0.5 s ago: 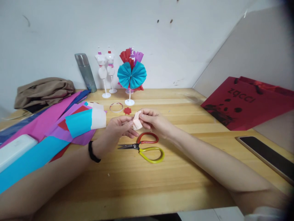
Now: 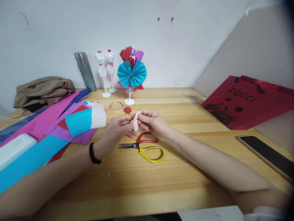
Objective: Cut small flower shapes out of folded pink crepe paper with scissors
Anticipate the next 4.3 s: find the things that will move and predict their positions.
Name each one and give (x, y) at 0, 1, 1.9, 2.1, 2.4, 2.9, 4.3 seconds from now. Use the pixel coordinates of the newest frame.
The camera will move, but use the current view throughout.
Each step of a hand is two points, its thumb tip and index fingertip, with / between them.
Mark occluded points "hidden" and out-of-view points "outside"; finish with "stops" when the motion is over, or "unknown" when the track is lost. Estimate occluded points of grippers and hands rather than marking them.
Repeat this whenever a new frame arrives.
left hand: (138, 127)/(139, 123) (131, 123)/(132, 127) (132, 123)/(131, 127) (131, 123)/(129, 128) (129, 124)/(128, 130) (128, 126)/(128, 131) (140, 124)/(135, 125)
right hand: (135, 115)/(137, 120) (134, 121)/(135, 123) (137, 111)/(139, 124) (135, 115)/(137, 125) (134, 120)/(136, 124) (135, 123)/(136, 123) (134, 118)/(138, 122)

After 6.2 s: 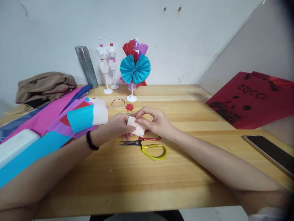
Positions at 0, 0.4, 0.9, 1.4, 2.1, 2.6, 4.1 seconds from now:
left hand: (135, 131)/(134, 133) (134, 130)/(134, 133) (134, 130)/(132, 134) (137, 126)/(135, 130) (138, 126)/(135, 130) (140, 127)/(137, 130) (142, 123)/(139, 127)
right hand: (136, 119)/(137, 121) (137, 120)/(138, 121) (136, 121)/(139, 122) (138, 120)/(140, 123) (139, 118)/(139, 121) (139, 120)/(138, 123) (137, 117)/(142, 115)

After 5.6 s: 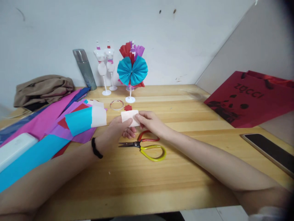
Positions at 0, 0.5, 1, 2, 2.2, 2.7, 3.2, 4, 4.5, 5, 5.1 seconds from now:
right hand: (133, 115)/(139, 124) (134, 114)/(142, 122) (132, 122)/(133, 123) (133, 118)/(138, 122) (134, 118)/(141, 121) (135, 116)/(143, 121) (133, 121)/(139, 125) (138, 115)/(141, 119) (139, 111)/(141, 113) (130, 106)/(132, 107) (130, 107)/(132, 108)

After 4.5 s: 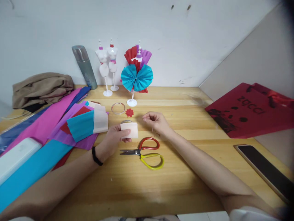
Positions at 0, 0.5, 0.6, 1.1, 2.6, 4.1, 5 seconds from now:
right hand: (142, 119)/(142, 120) (131, 109)/(134, 111) (132, 110)/(133, 111) (132, 109)/(134, 111) (132, 108)/(136, 108) (132, 114)/(133, 112) (130, 122)/(130, 122)

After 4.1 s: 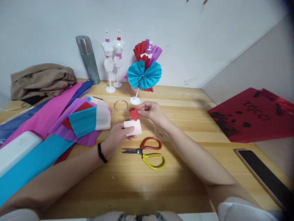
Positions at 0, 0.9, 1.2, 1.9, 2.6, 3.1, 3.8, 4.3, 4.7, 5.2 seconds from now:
folded pale pink crepe paper: (133, 128) (133, 127) (134, 128) (135, 126) (131, 121) (129, 117) (137, 122) (139, 123) (139, 123) (138, 120)
red and yellow handled scissors: (144, 152) (144, 152) (144, 152) (144, 152) (144, 152) (147, 153) (153, 117) (154, 115) (154, 116) (155, 113)
left hand: (138, 127)/(137, 126) (138, 127)/(138, 126) (140, 127)/(138, 126) (139, 126)/(138, 127) (135, 120)/(134, 119) (134, 116)/(131, 114) (143, 120)/(143, 124) (142, 120)/(142, 124) (143, 123)/(143, 125) (140, 121)/(139, 123)
right hand: (136, 112)/(137, 111) (135, 121)/(134, 121) (134, 125)/(138, 126) (135, 124)/(141, 126) (147, 146)/(148, 146) (160, 157)/(147, 151) (138, 124)/(148, 113) (140, 122)/(148, 112) stops

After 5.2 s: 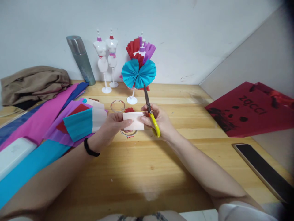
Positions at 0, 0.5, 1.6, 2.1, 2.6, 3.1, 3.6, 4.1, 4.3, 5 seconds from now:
folded pale pink crepe paper: (134, 121) (133, 121) (118, 105) (133, 123) stops
red and yellow handled scissors: (151, 112) (146, 117) (143, 122) (147, 118) stops
left hand: (136, 121)/(135, 123) (134, 119)/(136, 122) (120, 107)/(122, 107) (135, 126)/(137, 126) (138, 126)/(135, 128) (135, 124)/(134, 123) (135, 123)/(136, 122) (139, 128)/(135, 129) (138, 128)/(134, 130) (137, 125)/(138, 126)
right hand: (136, 121)/(143, 112) (133, 125)/(141, 114) (136, 124)/(132, 118) (134, 124)/(137, 112) (134, 124)/(139, 111) (134, 125)/(139, 111) (135, 123)/(138, 112) (134, 125)/(138, 113) (133, 126)/(137, 114) (135, 125)/(139, 113)

